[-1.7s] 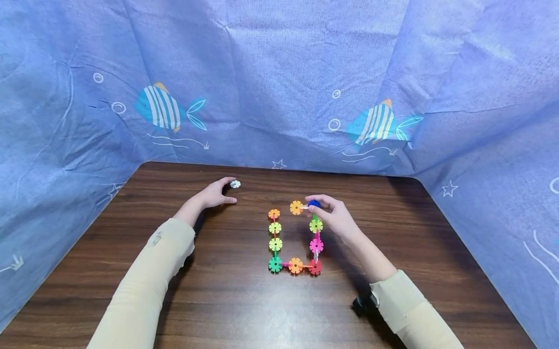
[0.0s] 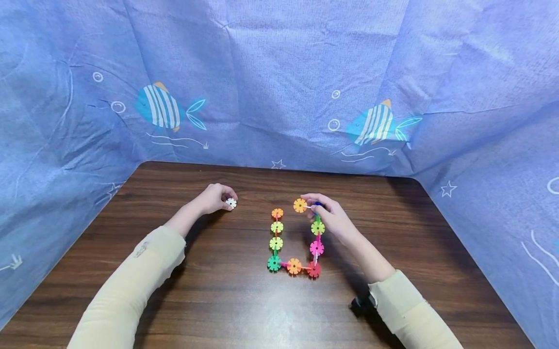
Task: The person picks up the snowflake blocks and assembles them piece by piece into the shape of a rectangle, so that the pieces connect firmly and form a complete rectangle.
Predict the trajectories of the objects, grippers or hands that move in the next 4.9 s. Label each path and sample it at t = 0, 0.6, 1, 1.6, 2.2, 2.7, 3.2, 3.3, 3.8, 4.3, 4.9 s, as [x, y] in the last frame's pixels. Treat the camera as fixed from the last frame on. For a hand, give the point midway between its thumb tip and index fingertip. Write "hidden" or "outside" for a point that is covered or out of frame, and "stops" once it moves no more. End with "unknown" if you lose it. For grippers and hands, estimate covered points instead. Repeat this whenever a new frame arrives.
white snowflake block: [231, 203] [240, 193] [251, 192] [267, 196] [277, 203] [281, 204] stops
left hand: [233, 206] [243, 194] [254, 193] [270, 196] [278, 202] [283, 203] [285, 204] stops
right hand: [308, 203] [304, 201] [298, 208] [296, 208] [296, 205] [296, 204] [295, 207] stops

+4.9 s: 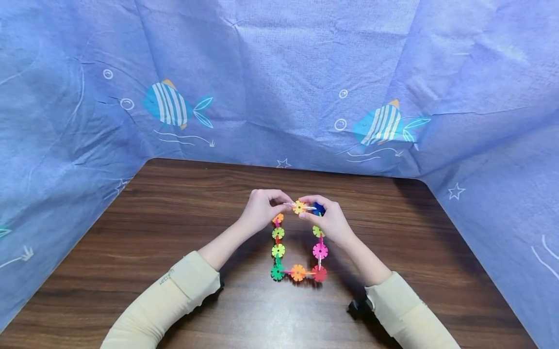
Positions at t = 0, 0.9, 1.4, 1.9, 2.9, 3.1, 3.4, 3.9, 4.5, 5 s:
multicolored snowflake block frame: [299, 243] [300, 243] [300, 243] [296, 237] [295, 232] [295, 233] [297, 234] stops
left hand: [293, 206] [278, 215] [280, 217] [277, 207] [281, 204] [282, 205] [284, 207] [282, 200] [285, 201] [286, 203]

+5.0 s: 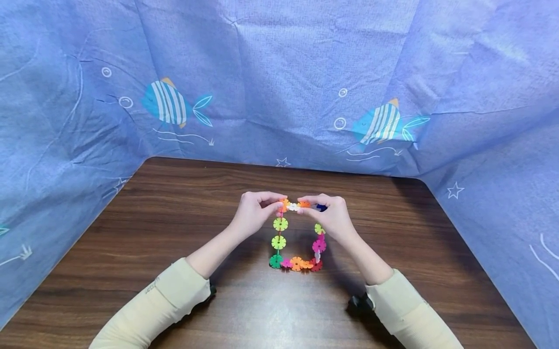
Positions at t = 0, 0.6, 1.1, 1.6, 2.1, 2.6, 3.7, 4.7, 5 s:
white snowflake block: [293, 207] [295, 205] [305, 196] [314, 183] [321, 185] [318, 197] [313, 213] stops
multicolored snowflake block frame: [299, 237] [299, 235] [304, 222] [304, 208] [302, 203] [292, 212] [287, 220] stops
left hand: [285, 202] [283, 198] [275, 210] [270, 222] [262, 206] [259, 194] [262, 201] [253, 192] [244, 183]
right hand: [299, 206] [302, 203] [314, 195] [322, 182] [329, 186] [324, 196] [315, 213] [327, 204] [342, 193]

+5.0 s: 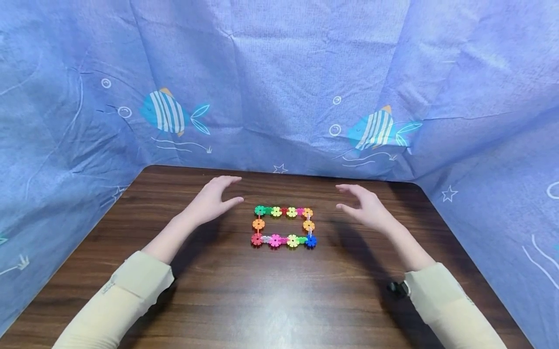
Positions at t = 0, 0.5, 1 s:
left hand: [241, 189] [233, 203] unknown
right hand: [338, 197] [346, 206] [338, 217]

